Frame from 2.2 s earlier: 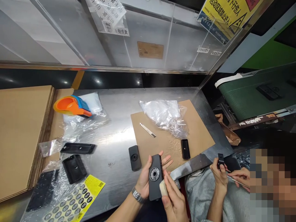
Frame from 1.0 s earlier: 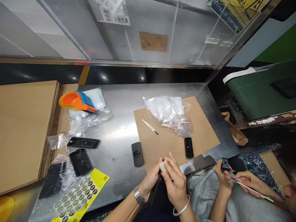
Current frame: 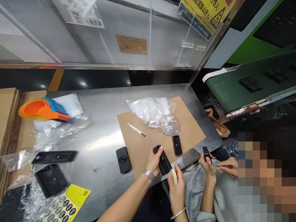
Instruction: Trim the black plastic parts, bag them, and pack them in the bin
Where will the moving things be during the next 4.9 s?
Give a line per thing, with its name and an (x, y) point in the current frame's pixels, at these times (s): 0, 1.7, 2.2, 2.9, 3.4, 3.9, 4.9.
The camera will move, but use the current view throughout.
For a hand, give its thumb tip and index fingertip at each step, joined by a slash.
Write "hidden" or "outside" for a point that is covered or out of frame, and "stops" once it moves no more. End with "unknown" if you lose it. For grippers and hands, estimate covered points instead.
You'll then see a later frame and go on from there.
black plastic shell: (163, 160) hidden (146, 167) (128, 163) (119, 164) (120, 163) (98, 158)
off-white eraser block: (174, 176) (153, 179) (145, 170) (163, 141) (162, 142) (168, 141) (178, 139)
white utility knife: (136, 130) (136, 130) (136, 130) (136, 130) (136, 130) (136, 130) (139, 143)
right hand: (172, 174)/(175, 165) (151, 184)/(155, 166) (149, 173)/(152, 159) (163, 143)/(166, 139) (165, 145)/(168, 140) (180, 131)/(181, 127) (133, 144)/(132, 141)

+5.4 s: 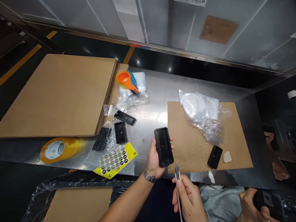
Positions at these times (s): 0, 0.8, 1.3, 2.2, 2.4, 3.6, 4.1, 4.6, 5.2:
black plastic shell: (164, 147) (167, 153) (168, 154) (168, 157) (167, 157) (168, 159) (169, 160) (169, 161) (167, 159)
left hand: (156, 138)/(168, 136) (160, 142)/(172, 141) (160, 143)/(174, 142) (161, 146)/(175, 147) (161, 146)/(173, 147) (161, 146)/(173, 148) (167, 145)/(177, 151) (167, 146)/(177, 152) (163, 145)/(174, 149)
right hand: (177, 180)/(170, 184) (183, 191)/(183, 172) (183, 192)/(183, 174) (184, 196)/(179, 180) (184, 195)/(179, 178) (185, 197)/(183, 180) (184, 196)/(182, 197) (183, 194)/(183, 197) (180, 191)/(179, 198)

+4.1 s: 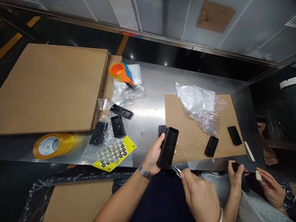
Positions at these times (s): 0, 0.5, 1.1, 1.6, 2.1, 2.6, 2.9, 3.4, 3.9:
black plastic shell: (168, 147) (168, 149) (166, 147) (164, 144) (165, 145) (162, 144) stops
white utility knife: (179, 173) (178, 174) (176, 173) (182, 167) (177, 174) (180, 171) stops
left hand: (165, 134)/(175, 139) (165, 135)/(175, 140) (161, 135)/(172, 138) (158, 133)/(170, 135) (160, 134)/(172, 137) (155, 134)/(168, 135) stops
right hand: (183, 179)/(181, 180) (182, 177)/(182, 180) (179, 175)/(178, 182) (179, 170)/(175, 169) (173, 173)/(169, 166) (183, 177)/(179, 165) (182, 179)/(180, 166) stops

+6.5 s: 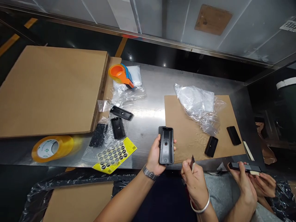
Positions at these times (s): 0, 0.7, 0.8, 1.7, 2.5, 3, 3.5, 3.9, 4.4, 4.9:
black plastic shell: (166, 146) (166, 145) (166, 145) (166, 145) (166, 146) (171, 152) (169, 151) (168, 150) (168, 147) (167, 146)
white utility knife: (192, 166) (182, 171) (188, 177) (189, 183) (187, 179) (184, 176) (185, 177) (185, 177) (186, 182) (175, 191)
left hand: (162, 135)/(172, 138) (160, 135)/(172, 135) (160, 135)/(172, 135) (160, 135)/(171, 136) (160, 136)/(173, 138) (164, 138)/(178, 145) (164, 137)/(177, 142) (164, 138)/(176, 145) (162, 137)/(175, 141) (159, 135)/(172, 135)
right hand: (183, 162)/(183, 172) (181, 173)/(176, 176) (178, 177)/(176, 172) (183, 174)/(179, 175) (178, 172)/(175, 175) (173, 168)/(177, 176) (174, 168)/(175, 176) (175, 169)/(174, 175) (188, 167)/(179, 168) (173, 180)/(165, 187)

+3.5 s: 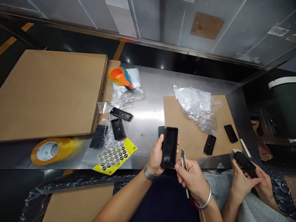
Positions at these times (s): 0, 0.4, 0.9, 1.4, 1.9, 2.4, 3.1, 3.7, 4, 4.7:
black plastic shell: (169, 147) (169, 147) (168, 145) (167, 143) (167, 142) (166, 143) (165, 142) (157, 143) (155, 145) (152, 149)
white utility knife: (185, 172) (184, 172) (186, 176) (176, 184) (175, 184) (174, 183) (173, 182) (171, 175) (168, 176) (167, 176)
left hand: (164, 134)/(176, 139) (164, 135)/(176, 142) (162, 135)/(174, 139) (159, 133)/(171, 133) (159, 133)/(171, 133) (158, 134)/(169, 134) (155, 136)/(169, 135) (142, 144)/(159, 135) (138, 150)/(156, 137) (138, 149)/(152, 138)
right hand: (174, 164)/(175, 171) (175, 165)/(174, 170) (187, 161)/(179, 164) (173, 175)/(166, 182) (172, 175)/(166, 182) (171, 174)/(164, 181) (171, 173)/(164, 181) (173, 188)/(172, 168) (229, 174)/(215, 157) (199, 178)/(193, 164)

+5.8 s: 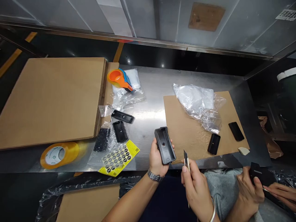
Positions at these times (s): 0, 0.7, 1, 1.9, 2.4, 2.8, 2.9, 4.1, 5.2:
black plastic shell: (165, 145) (182, 145) stops
black plastic shell: (164, 134) (164, 135) (164, 134) (166, 143) (165, 143) (166, 144) (166, 144) (168, 146) (170, 146)
white utility knife: (187, 171) (188, 149) (186, 149) (180, 171) (179, 172) (179, 172) (179, 172) (181, 173) (183, 171)
left hand: (158, 137)/(168, 138) (172, 137)/(164, 132) (167, 136)/(162, 129) (159, 131)/(173, 134) (157, 131)/(172, 134) (158, 132)/(174, 137) (158, 132)/(174, 137) (161, 133)/(175, 133) (166, 132)/(177, 141)
right hand: (185, 168)/(180, 163) (184, 150)/(185, 155) (184, 149)/(183, 150) (182, 179)/(178, 165) (182, 182)/(178, 167) (183, 184)/(178, 169) (183, 182)/(179, 168) (184, 181)/(179, 168) (186, 172)/(188, 181)

